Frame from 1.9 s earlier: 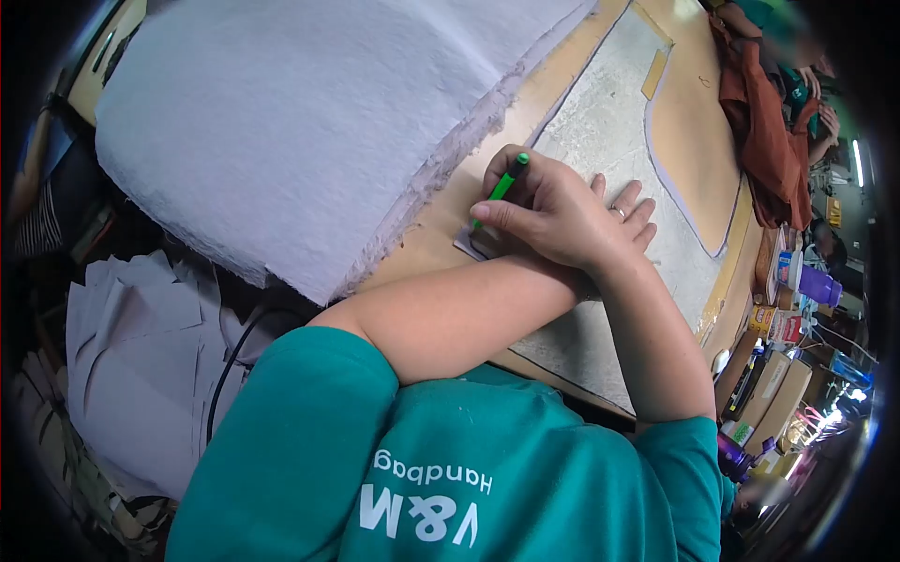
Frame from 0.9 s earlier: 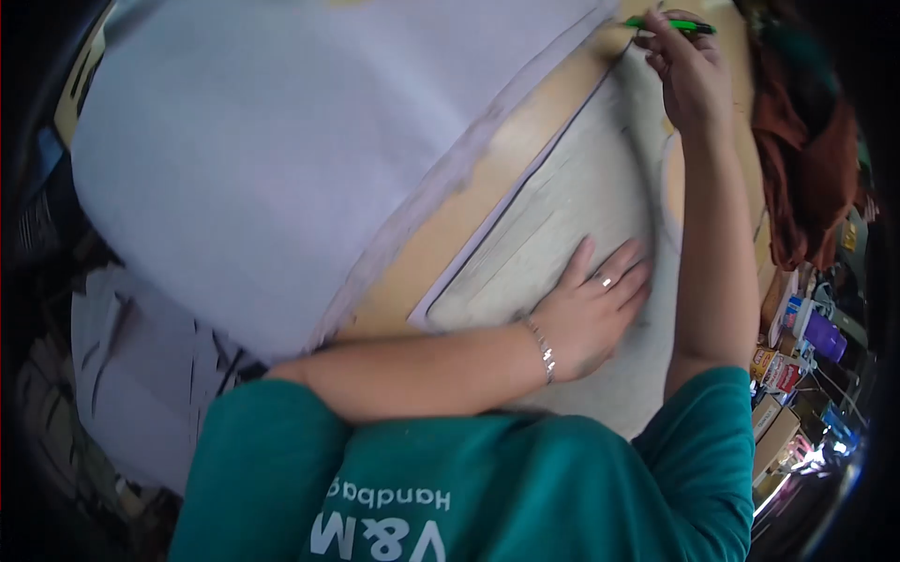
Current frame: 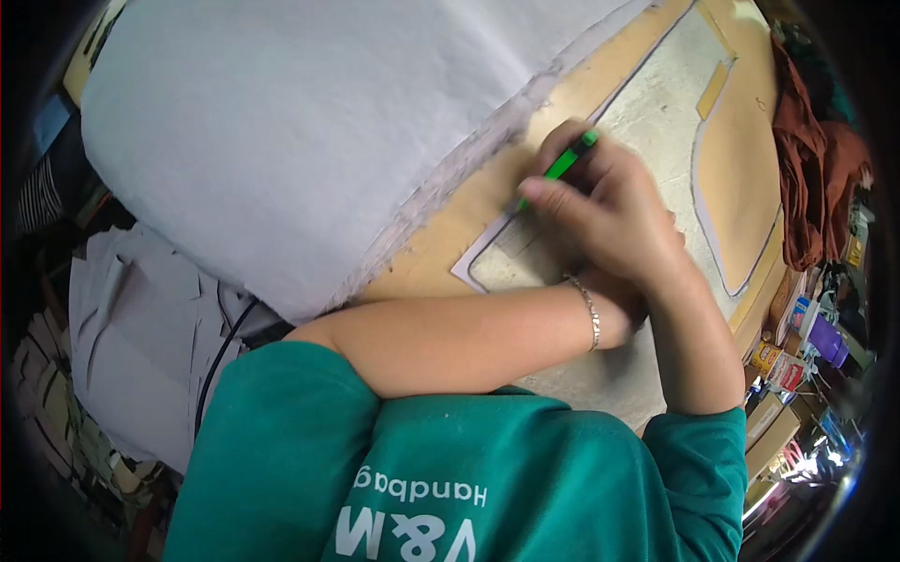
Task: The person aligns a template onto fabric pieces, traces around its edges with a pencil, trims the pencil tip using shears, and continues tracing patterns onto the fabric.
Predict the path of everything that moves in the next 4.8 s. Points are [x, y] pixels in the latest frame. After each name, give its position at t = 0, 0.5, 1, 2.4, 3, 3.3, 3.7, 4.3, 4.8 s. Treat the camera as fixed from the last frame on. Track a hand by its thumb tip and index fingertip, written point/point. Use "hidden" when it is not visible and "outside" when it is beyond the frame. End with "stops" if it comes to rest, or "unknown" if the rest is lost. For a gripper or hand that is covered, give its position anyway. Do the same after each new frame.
green pencil: [558, 169] [726, 10] [761, 79] [772, 231] [762, 84] [762, 104] [760, 90] [772, 88] [751, 96]
left hand: [653, 308]/[673, 258] [646, 329]/[683, 269] [715, 215]/[719, 191] [714, 81]/[718, 64] stops
right hand: [534, 184]/[547, 167] [717, 2]/[726, 10] [759, 70]/[760, 77] [770, 220]/[770, 221] [750, 74]/[755, 80] [755, 91]/[756, 97] [756, 79]/[755, 83] [771, 75]/[759, 71] [743, 86]/[743, 90]

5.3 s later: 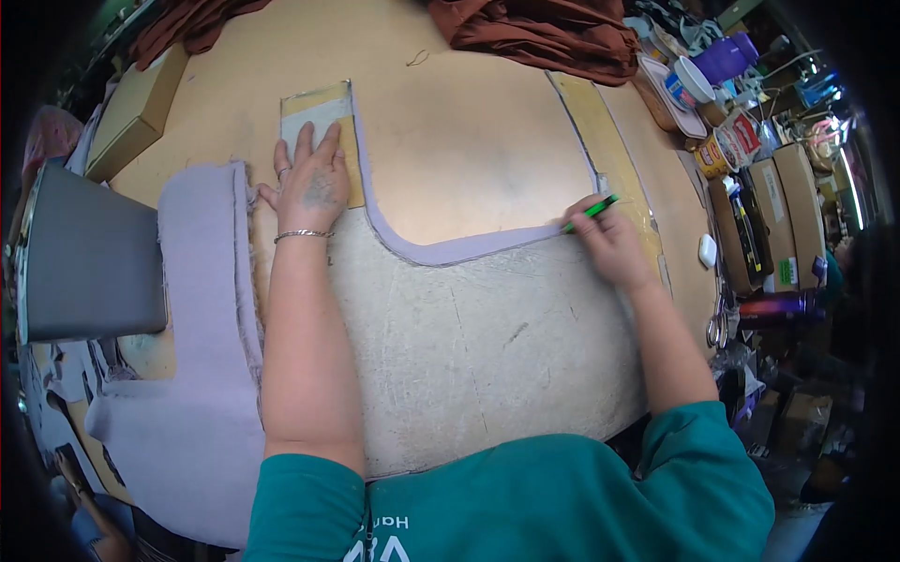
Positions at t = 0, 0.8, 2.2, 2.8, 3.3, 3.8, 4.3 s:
green pencil: [591, 212] [372, 67] [649, 173] [651, 172] [656, 172] [645, 173] [652, 174]
left hand: [336, 156]/[334, 128] [334, 158]/[331, 130] [460, 127]/[455, 110] [552, 103]/[547, 81] [557, 104]/[552, 81] [552, 101]/[544, 77] [648, 309]/[653, 271]
right hand: [570, 218]/[569, 220] [358, 73]/[363, 72] [637, 176]/[640, 178] [637, 175]/[635, 173] [640, 174]/[637, 166] [634, 177]/[637, 164] [641, 170]/[642, 164]

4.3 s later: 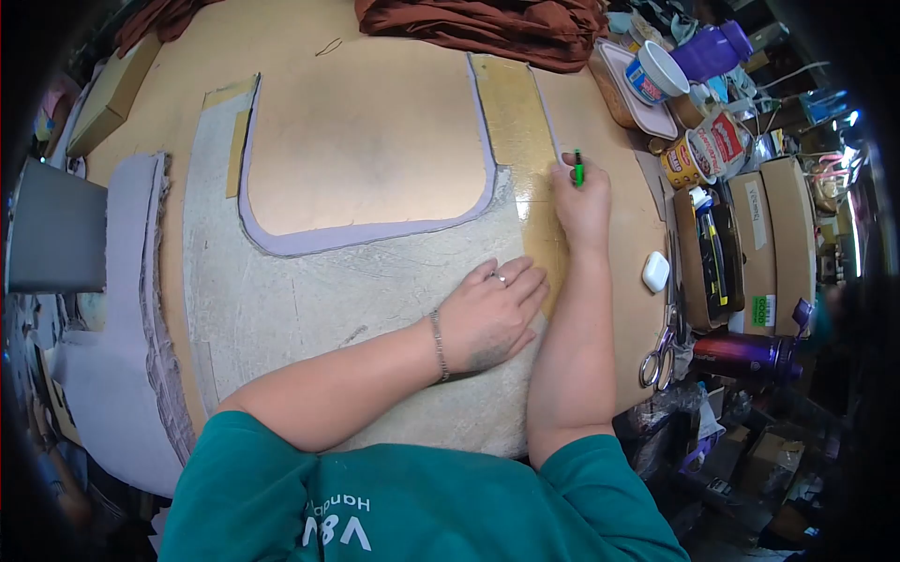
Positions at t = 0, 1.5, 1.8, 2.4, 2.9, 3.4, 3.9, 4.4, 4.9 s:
green pencil: [578, 170] [474, 29] [413, 81] [463, 192] [486, 33] [520, 35] [566, 68] [584, 136] [583, 146]
left hand: [533, 333]/[547, 287] [528, 343]/[545, 280] [526, 342]/[539, 281] [526, 344]/[543, 282] [528, 342]/[543, 280] [517, 164]/[521, 147] [543, 174]/[529, 106] [541, 179]/[528, 105] unknown
right hand: [560, 163]/[568, 158] [464, 36]/[470, 33] [393, 89]/[403, 85] [436, 213]/[444, 200] [473, 43]/[481, 42] [511, 23]/[512, 29] [551, 61]/[559, 66] [561, 120]/[568, 123] [569, 142]/[577, 143]

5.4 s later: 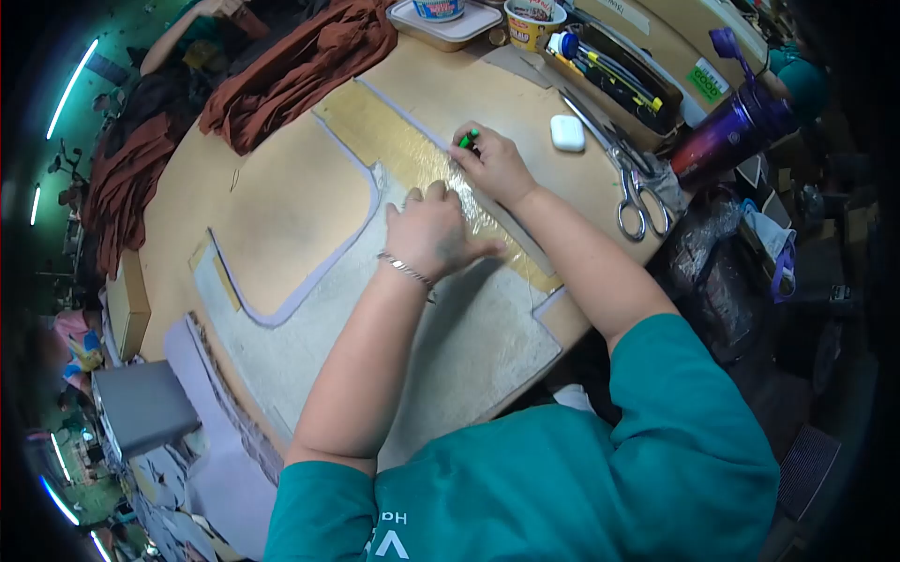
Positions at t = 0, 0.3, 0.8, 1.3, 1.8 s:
green pencil: [465, 140] [560, 237] [520, 195] [572, 235] [552, 232]
left hand: [484, 240]/[442, 198] [493, 267]/[445, 200] [494, 267]/[444, 198] [340, 308]/[306, 291] [256, 420]/[262, 416]
right hand: [452, 152]/[460, 147] [535, 237]/[544, 231] [507, 202]/[518, 197] [561, 244]/[558, 238] [529, 245]/[542, 245]

